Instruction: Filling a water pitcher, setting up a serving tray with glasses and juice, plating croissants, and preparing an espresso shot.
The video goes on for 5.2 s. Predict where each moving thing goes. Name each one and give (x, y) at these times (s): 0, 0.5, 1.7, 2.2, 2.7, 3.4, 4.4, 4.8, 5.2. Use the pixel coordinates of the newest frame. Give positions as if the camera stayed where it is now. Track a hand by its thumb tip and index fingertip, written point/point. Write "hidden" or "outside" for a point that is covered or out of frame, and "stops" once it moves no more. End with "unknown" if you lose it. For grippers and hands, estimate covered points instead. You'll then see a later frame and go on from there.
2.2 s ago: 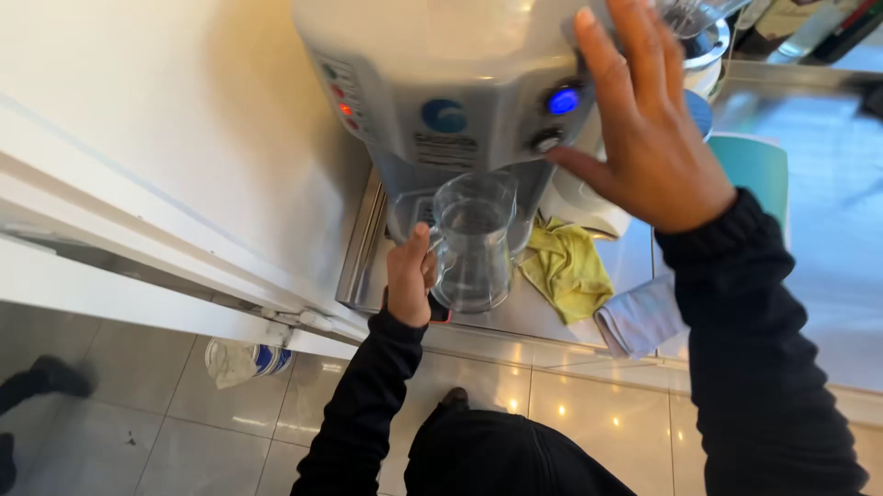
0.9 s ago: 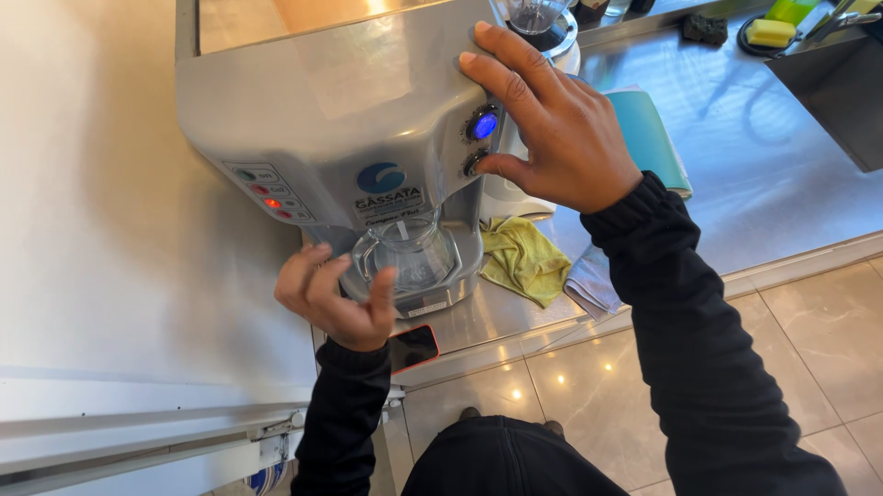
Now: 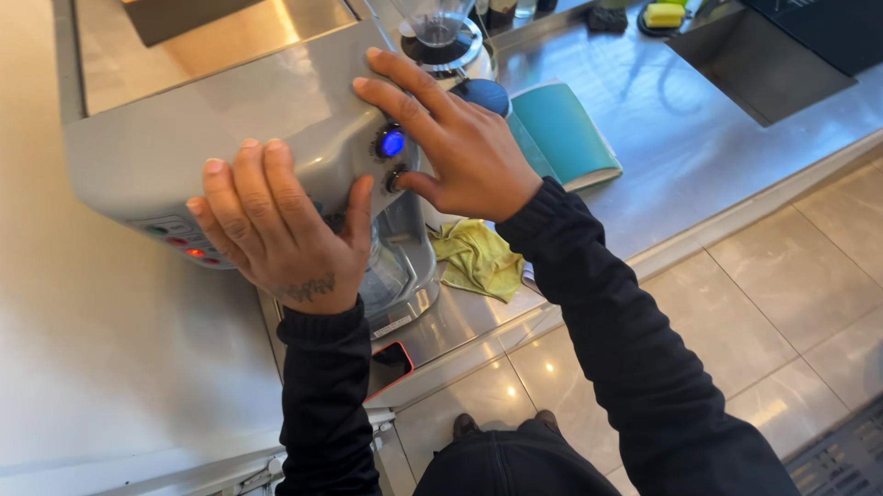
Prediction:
clear glass water pitcher: (385, 273) (385, 273) (385, 273) (385, 273) (385, 273) (385, 273) (205, 286) outside (133, 487)
left hand: (364, 175)/(272, 145) (336, 174)/(240, 145) (274, 74)/outside (275, 43)/outside (281, 44)/outside (278, 44)/outside (115, 282)/(117, 307) outside outside
right hand: (404, 185)/(359, 84) (382, 179)/(327, 78) (353, 80)/outside (356, 72)/outside (360, 76)/outside (362, 74)/outside (564, 263)/(567, 203) (620, 404)/(624, 370) outside

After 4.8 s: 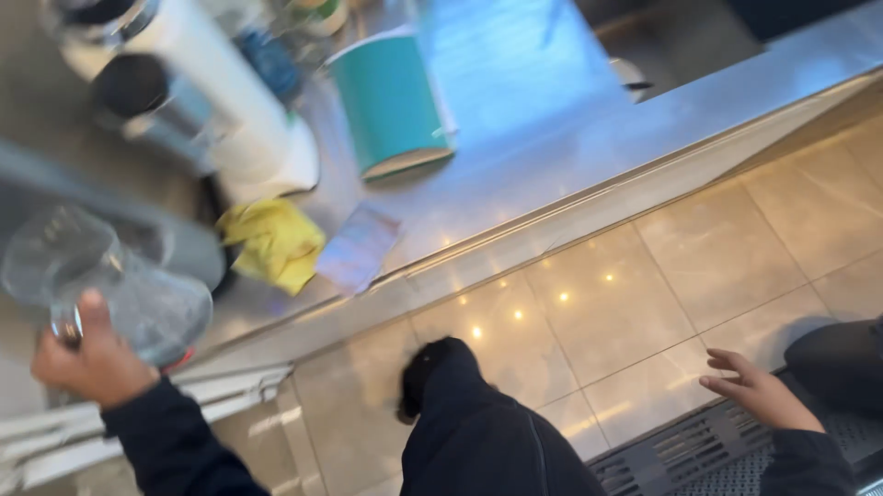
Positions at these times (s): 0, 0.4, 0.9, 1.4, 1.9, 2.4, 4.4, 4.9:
clear glass water pitcher: (117, 289) (209, 495) outside outside outside outside hidden hidden
left hand: (92, 291)/(94, 336) outside outside outside outside outside outside unknown
right hand: (708, 381)/(711, 352) outside outside outside outside outside outside outside

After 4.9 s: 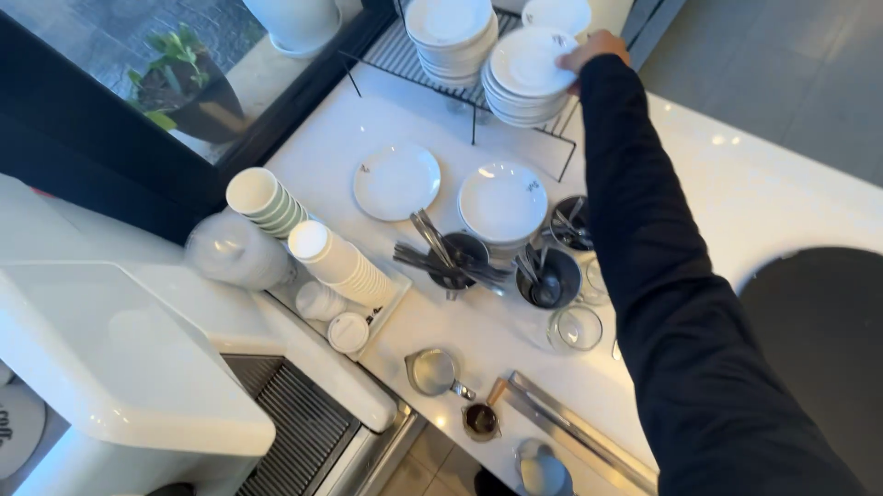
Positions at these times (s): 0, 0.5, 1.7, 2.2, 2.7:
white saucer with logo: (533, 59) (577, 61) (792, 339) (853, 335) (853, 335)
white saucer with logo: hidden (575, 77) (827, 243) (873, 236) (873, 236)
right hand: (555, 57)/(577, 55) (604, 64)/(617, 60) (832, 238)/(826, 245) (680, 214)/(700, 180) (603, 184)/(631, 149)

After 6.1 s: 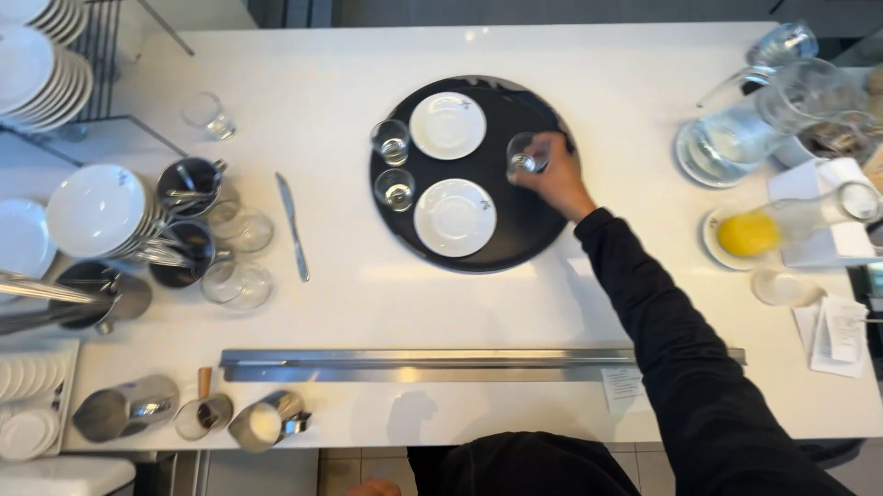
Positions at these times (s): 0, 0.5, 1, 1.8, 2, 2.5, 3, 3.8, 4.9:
small clear glass: (526, 157) (535, 185) stops
glass carafe of orange juice: (786, 222) (786, 222) (730, 200) (591, 221) (592, 219) (592, 212) (593, 210) (589, 208) (784, 225)
right hand: (510, 178)/(537, 139) (762, 194)/(864, 224) (725, 183)/(766, 170) (552, 207)/(579, 192) (555, 207)/(580, 190) (556, 206)/(582, 190) (557, 207)/(582, 187) (557, 206)/(581, 184) (787, 205)/(845, 197)

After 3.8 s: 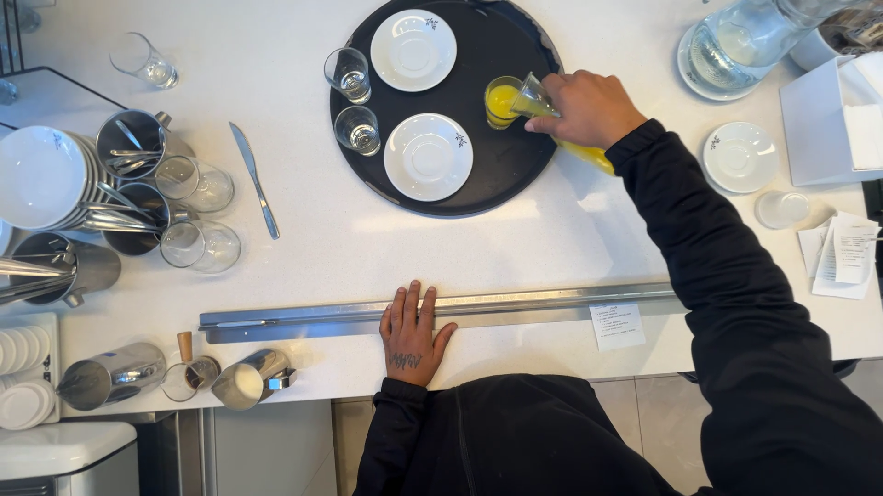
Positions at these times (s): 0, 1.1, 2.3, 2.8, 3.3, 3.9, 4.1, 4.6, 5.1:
clear glass water pitcher: (738, 45) (738, 45) (729, 36) (592, 202) (543, 260) (540, 272) (540, 269) (539, 268) (524, 263)
small clear glass: (357, 131) (357, 131) (370, 137) (438, 244) (455, 282) (463, 293) (464, 290) (465, 290) (442, 271)
glass carafe of orange juice: (568, 127) (782, 129) (790, 167) stops
left hand: (456, 326)/(432, 291) (431, 306)/(408, 274) (398, 159)/(346, 128) (466, 270)/(425, 218) (488, 310)/(452, 249) (496, 317)/(459, 257) (495, 317)/(458, 257) (494, 316)/(458, 256) (478, 300)/(437, 240)
right hand: (531, 130)/(557, 101) (790, 109)/(857, 93) (777, 44)/(755, 74) (638, 208)/(653, 201) (564, 297)/(591, 271) (555, 310)/(573, 280) (556, 311)/(575, 281) (557, 308)/(576, 279) (563, 290)/(581, 266)

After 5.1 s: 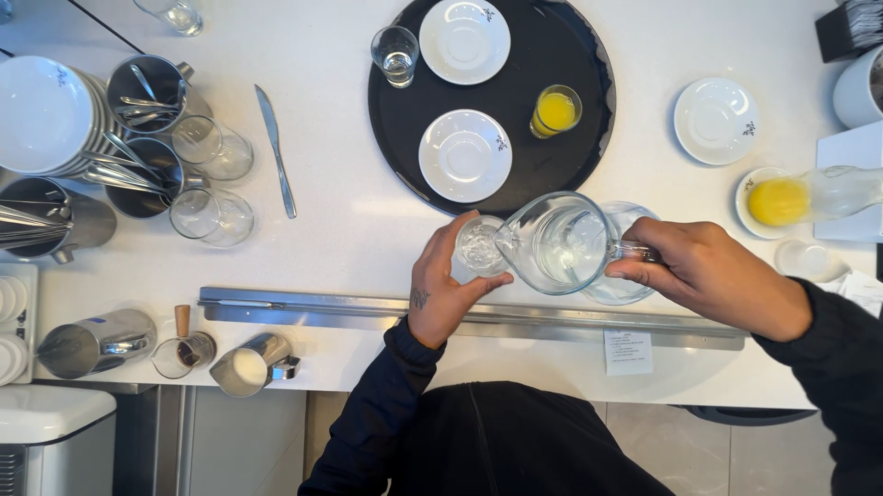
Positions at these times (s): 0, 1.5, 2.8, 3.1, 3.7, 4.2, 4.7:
clear glass water pitcher: (579, 248) (610, 255) (632, 221) (636, 230) (641, 242) (601, 238) (626, 294)
small clear glass: (480, 247) (505, 265) (409, 110) (405, 105) (416, 104) stops
small clear glass: (395, 55) (395, 55) (395, 55) (395, 55) (389, 30) (432, 165) (515, 296)
left hand: (510, 282)/(475, 214) (529, 302)/(500, 232) (438, 141)/(394, 97) (435, 135)/(388, 93) (393, 63)/(373, 3) (434, 197)/(415, 138) (517, 320)/(504, 268)
right hand: (608, 281)/(626, 259) (606, 296)/(638, 275) (678, 256)/(692, 250) (682, 264)/(693, 260) (686, 277)/(696, 270) (648, 276)/(656, 254) (629, 334)/(651, 309)

